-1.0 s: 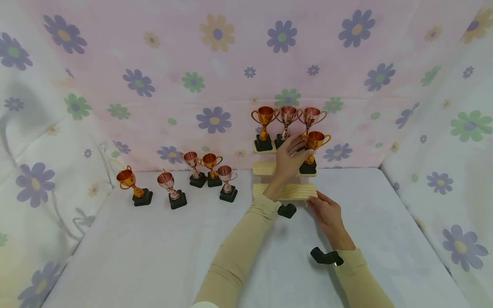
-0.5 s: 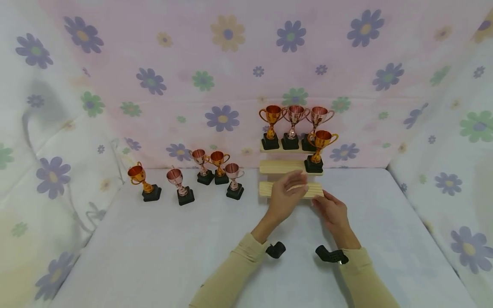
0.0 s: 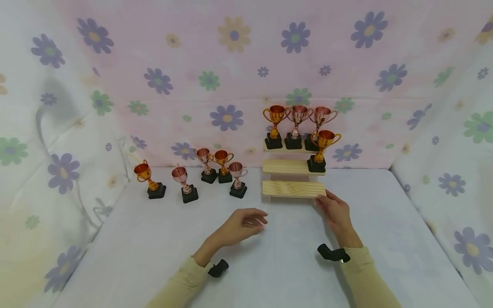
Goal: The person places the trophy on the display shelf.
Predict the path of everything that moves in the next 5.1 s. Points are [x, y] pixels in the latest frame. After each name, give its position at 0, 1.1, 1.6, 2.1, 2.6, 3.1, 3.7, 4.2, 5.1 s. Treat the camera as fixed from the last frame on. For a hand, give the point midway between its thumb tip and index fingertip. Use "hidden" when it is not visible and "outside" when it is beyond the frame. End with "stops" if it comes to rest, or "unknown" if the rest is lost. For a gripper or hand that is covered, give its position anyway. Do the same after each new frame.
small gold trophy: [150, 181] [150, 181] [150, 181] [150, 181] [154, 181] [155, 182] [163, 179] [184, 176] [267, 170]
left hand: [261, 221] [139, 204] [136, 178] [140, 169] [142, 168] [140, 169] [149, 167] [173, 163] [264, 158]

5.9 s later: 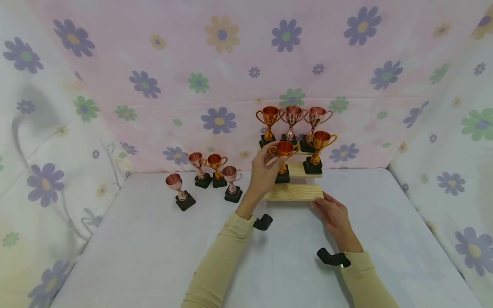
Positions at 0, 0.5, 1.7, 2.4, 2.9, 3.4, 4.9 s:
small gold trophy: [283, 162] [288, 160] [294, 154] stops
left hand: [278, 149] [282, 146] [285, 143] [248, 209] [189, 219] [159, 198] [173, 181]

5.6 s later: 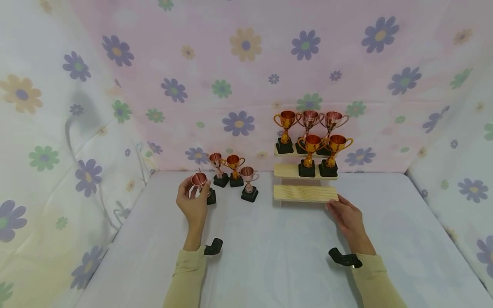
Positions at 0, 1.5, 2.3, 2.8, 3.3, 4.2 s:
small rose-gold trophy: [203, 188] [264, 180] [286, 176] [292, 171] [295, 161] [294, 160]
left hand: [197, 178] [255, 170] [283, 162] [287, 158] [289, 149] [289, 146]

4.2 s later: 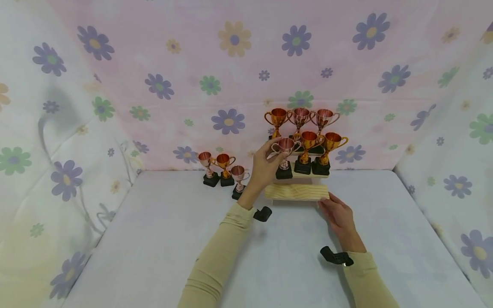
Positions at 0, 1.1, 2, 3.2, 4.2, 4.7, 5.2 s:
small rose-gold trophy: [239, 183] [239, 183] [239, 183] [239, 182] [242, 183] [270, 181] [288, 178]
left hand: [280, 145] [272, 138] [235, 169] [232, 170] [236, 173] [266, 172] [285, 168]

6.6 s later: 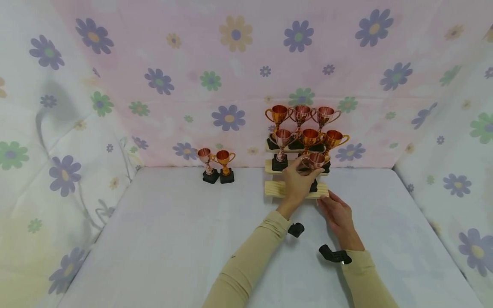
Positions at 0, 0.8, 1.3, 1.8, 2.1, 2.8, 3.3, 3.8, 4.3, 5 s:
small rose-gold trophy: [207, 165] [207, 165] [207, 165] [207, 165] [207, 165] [204, 168] [192, 167] [232, 169] [277, 177] [293, 175]
left hand: [313, 162] [298, 176] [260, 185] [193, 171] [191, 161] [194, 159] [182, 158] [224, 160] [274, 169] [291, 164]

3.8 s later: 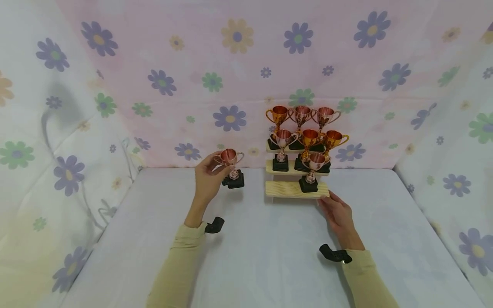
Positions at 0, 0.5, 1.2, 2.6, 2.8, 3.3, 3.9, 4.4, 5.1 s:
small rose-gold trophy: [233, 169] [278, 177] [293, 175] [298, 174] stops
left hand: [225, 161] [275, 168] [291, 164] [295, 165] [294, 166] [266, 178] [215, 177] [216, 160] [221, 162]

